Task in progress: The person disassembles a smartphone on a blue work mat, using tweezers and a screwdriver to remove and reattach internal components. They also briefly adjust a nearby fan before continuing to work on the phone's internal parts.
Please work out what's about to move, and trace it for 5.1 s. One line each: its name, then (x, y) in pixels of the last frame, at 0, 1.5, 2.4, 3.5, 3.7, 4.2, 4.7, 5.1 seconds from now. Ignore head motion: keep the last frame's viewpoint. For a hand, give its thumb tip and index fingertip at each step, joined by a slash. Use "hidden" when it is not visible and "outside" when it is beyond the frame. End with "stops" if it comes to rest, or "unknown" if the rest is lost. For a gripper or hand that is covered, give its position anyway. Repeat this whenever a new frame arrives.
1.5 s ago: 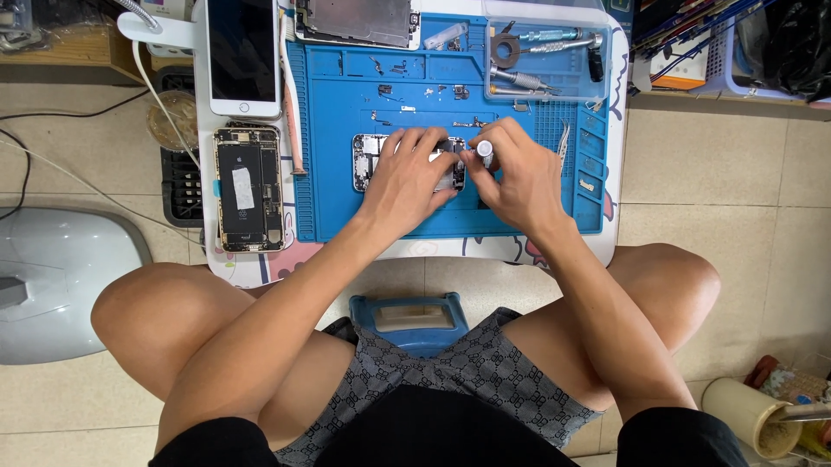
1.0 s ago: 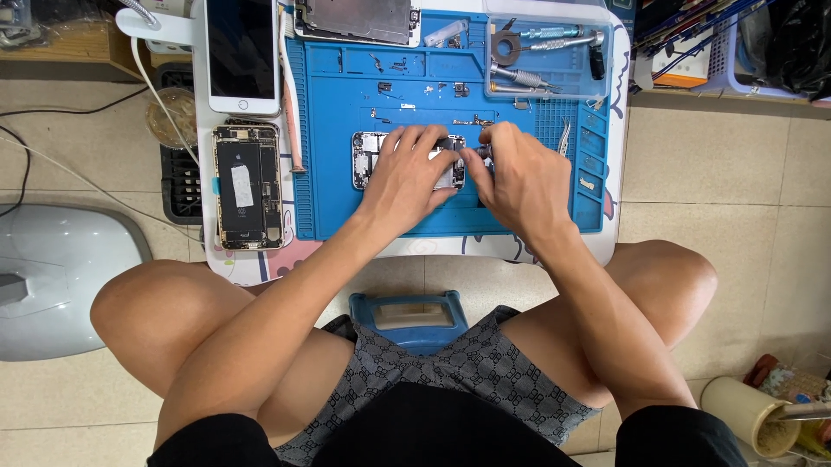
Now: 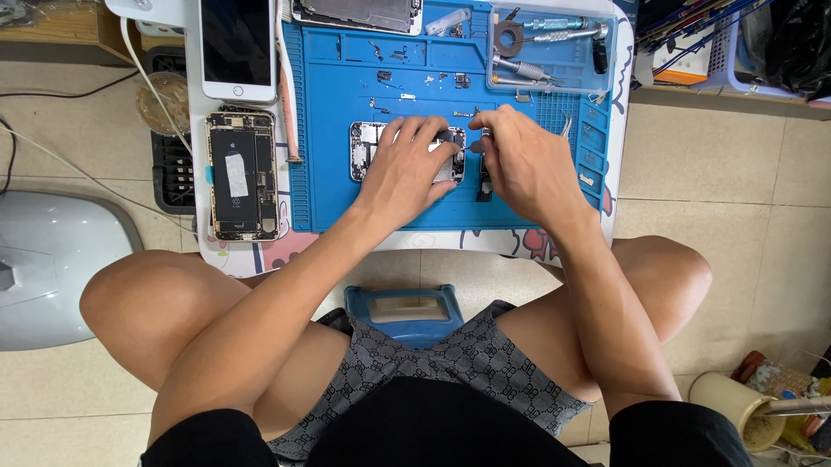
silver phone housing: (408, 152) (403, 169) stops
silver precision screwdriver: (480, 141) (459, 144) (511, 167) (506, 125) stops
grey pedestal fan: (6, 278) (6, 278) outside outside outside outside stops
left hand: (449, 185)/(450, 153) (362, 152)/(337, 90) outside outside outside outside outside outside
right hand: (485, 135)/(475, 124) (463, 132)/(457, 120) (512, 145)/(516, 137) (508, 101)/(507, 92) (512, 99)/(512, 90) stops

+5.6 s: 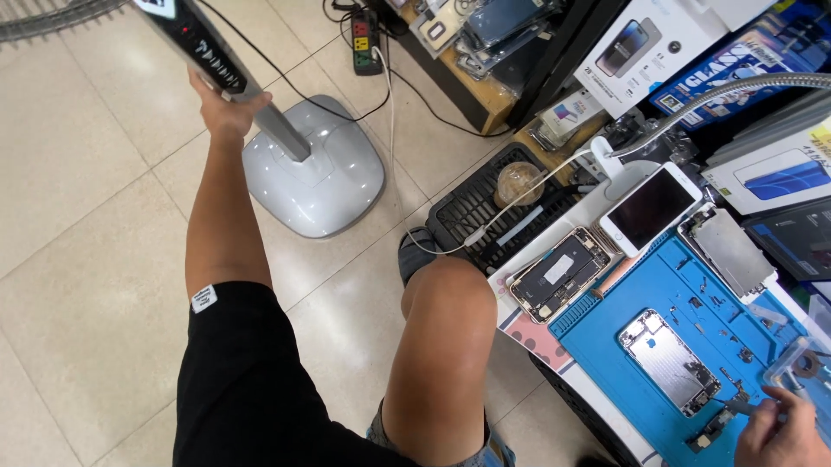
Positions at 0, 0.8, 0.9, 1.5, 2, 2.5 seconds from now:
grey pedestal fan: (270, 119) (310, 120) stops
left hand: (270, 96)/(193, 61) (293, 80)/(254, 82) (295, 84)/(256, 85) (263, 36)/(225, 44) (228, 52)/(234, 64) (299, 79)/(257, 86)

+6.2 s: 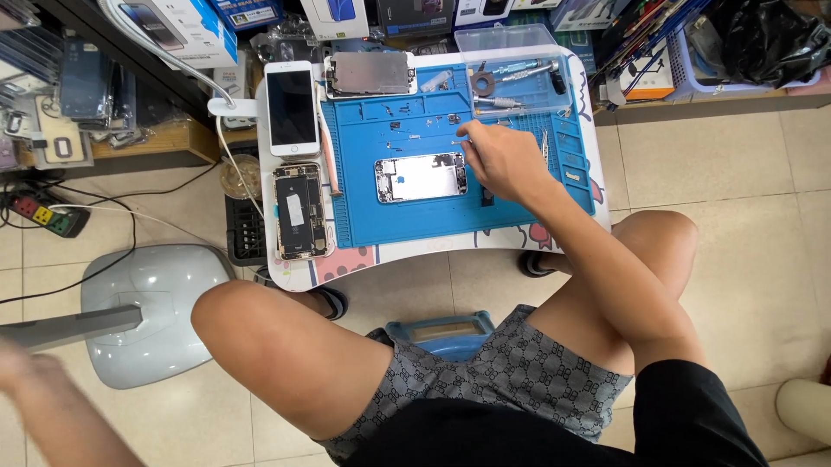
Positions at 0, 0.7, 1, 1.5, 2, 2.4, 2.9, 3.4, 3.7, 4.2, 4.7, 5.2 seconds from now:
silver precision screwdriver: (469, 149) (463, 154) (469, 146) (472, 146) (476, 145) (474, 144) (474, 142) (474, 146) (473, 146) (475, 146) (477, 145) (532, 78)
left hand: outside (448, 184)/(448, 163) (449, 190)/(450, 168) (448, 190)/(452, 168) (451, 193)/(453, 169) stops
right hand: (464, 144)/(464, 133) (463, 151)/(458, 143) (465, 140)/(461, 135) (468, 140)/(460, 136) (465, 151)/(461, 133) (465, 154)/(461, 131) (469, 153)/(464, 129) (470, 157)/(463, 133) (465, 160)/(460, 133) (470, 157)/(465, 138) (473, 154)/(469, 134) (524, 80)/(529, 72)

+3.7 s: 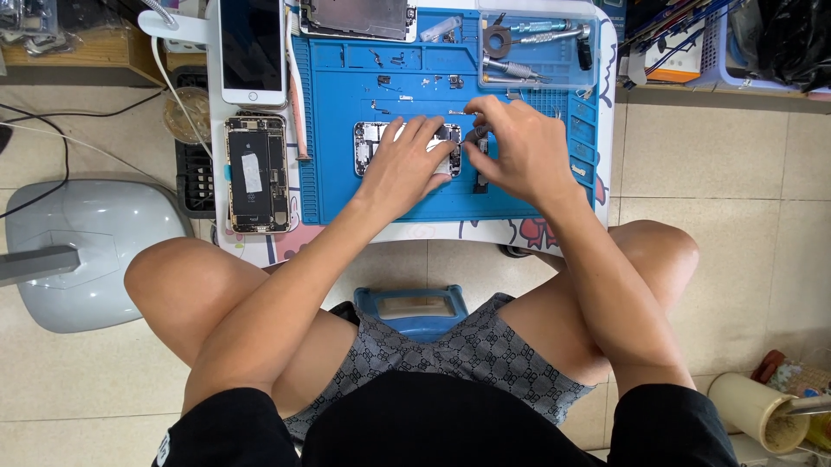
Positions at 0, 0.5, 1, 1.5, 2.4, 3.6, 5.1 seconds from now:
silver precision screwdriver: (479, 130) (481, 130) (483, 128) (565, 52) (537, 62) stops
metal tweezers: (559, 137) (559, 137) (559, 137) (559, 137) (559, 137) (520, 120) (480, 127)
right hand: (466, 143)/(466, 112) (472, 140)/(471, 117) (476, 137)/(476, 112) (553, 52)/(562, 43) (564, 58)/(557, 51) (537, 121)/(531, 102) (466, 134)/(463, 132)

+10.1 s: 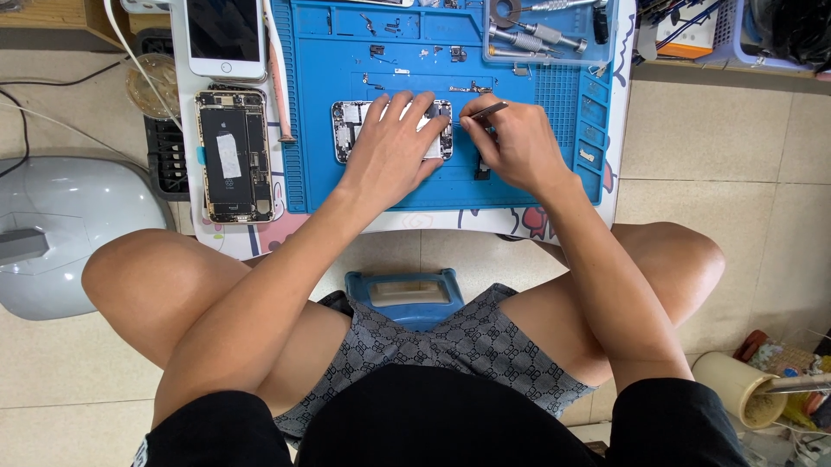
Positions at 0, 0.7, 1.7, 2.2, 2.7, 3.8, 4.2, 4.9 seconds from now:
silver phone housing: (392, 131) (389, 143) (392, 182) (391, 181) (403, 167) (416, 165) stops
metal tweezers: (483, 113) (509, 92) (462, 111) (430, 128) (451, 113) (456, 112) (452, 114) (445, 118)
left hand: (436, 161)/(443, 124) (441, 164)/(430, 118) (379, 167)/(366, 119) (385, 170)/(371, 118) (399, 157)/(386, 105) (414, 152)/(399, 105) (415, 158)/(396, 107) (412, 96)/(404, 107)
right hand: (468, 119)/(465, 118) (479, 96)/(472, 109) (431, 115)/(433, 118) (402, 124)/(406, 121) (424, 108)/(426, 109) (432, 109)/(438, 108) (428, 110)/(433, 107) (419, 112)/(421, 113)

